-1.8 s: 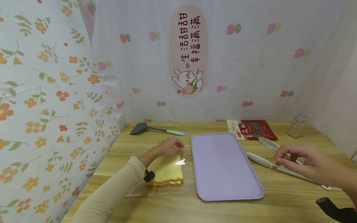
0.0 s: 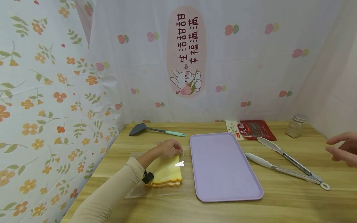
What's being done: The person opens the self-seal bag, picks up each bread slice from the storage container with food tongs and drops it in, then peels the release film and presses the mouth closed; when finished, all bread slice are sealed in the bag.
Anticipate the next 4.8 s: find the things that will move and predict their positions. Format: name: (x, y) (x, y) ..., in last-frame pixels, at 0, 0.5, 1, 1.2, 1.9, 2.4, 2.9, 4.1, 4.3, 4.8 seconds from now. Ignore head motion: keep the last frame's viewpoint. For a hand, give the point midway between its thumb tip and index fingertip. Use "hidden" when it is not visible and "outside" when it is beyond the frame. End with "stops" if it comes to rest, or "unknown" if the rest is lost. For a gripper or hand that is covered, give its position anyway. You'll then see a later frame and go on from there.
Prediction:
clear self-seal bag with bread slices: (165, 172) (164, 171) (165, 171) (164, 171) (164, 171) (164, 171) (164, 174) (183, 162) (190, 155) (197, 146)
thin clear release film strip: (305, 181) (314, 197) stops
left hand: (182, 152) (182, 154) (182, 153) (182, 152) (182, 153) (181, 153) (178, 151) (168, 136) (168, 131) (171, 119)

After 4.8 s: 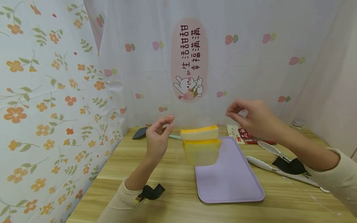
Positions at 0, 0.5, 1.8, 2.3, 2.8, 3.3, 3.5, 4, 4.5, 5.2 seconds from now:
clear self-seal bag with bread slices: (200, 146) (200, 144) (205, 150) (206, 151) (207, 158) (208, 157) stops
left hand: (174, 121) (173, 120) (175, 125) (175, 127) (172, 132) (173, 132) (173, 132) (174, 132) (174, 131) (177, 132)
right hand: (230, 115) (235, 110) (235, 116) (237, 118) (242, 124) (247, 123) (247, 123) (247, 125) (245, 125) (240, 129)

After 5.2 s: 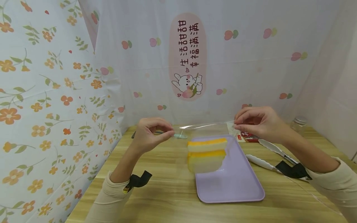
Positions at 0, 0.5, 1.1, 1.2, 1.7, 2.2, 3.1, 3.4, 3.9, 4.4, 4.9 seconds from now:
clear self-seal bag with bread slices: (206, 155) (206, 155) (203, 151) (202, 151) (202, 152) (198, 154) (194, 158) (195, 156) (192, 159) stops
left hand: (174, 132) (175, 132) (173, 128) (173, 127) (178, 126) (179, 127) (183, 130) (187, 126) (185, 125) (180, 125) (177, 126)
right hand: (239, 129) (240, 128) (236, 128) (236, 128) (237, 130) (235, 133) (192, 140) (193, 140) (199, 143) (210, 147) (222, 147)

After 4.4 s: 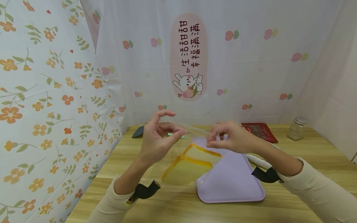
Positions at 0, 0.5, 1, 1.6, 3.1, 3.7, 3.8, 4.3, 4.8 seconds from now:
clear self-seal bag with bread slices: (190, 161) (191, 161) (196, 155) (194, 153) (170, 164) (170, 174) stops
left hand: (181, 125) (178, 126) (168, 131) (167, 131) (145, 143) (152, 144) (153, 144) (154, 148) (155, 150)
right hand: (211, 147) (223, 147) (232, 132) (225, 128) (199, 147) (195, 147) (194, 147) (193, 148) (192, 149)

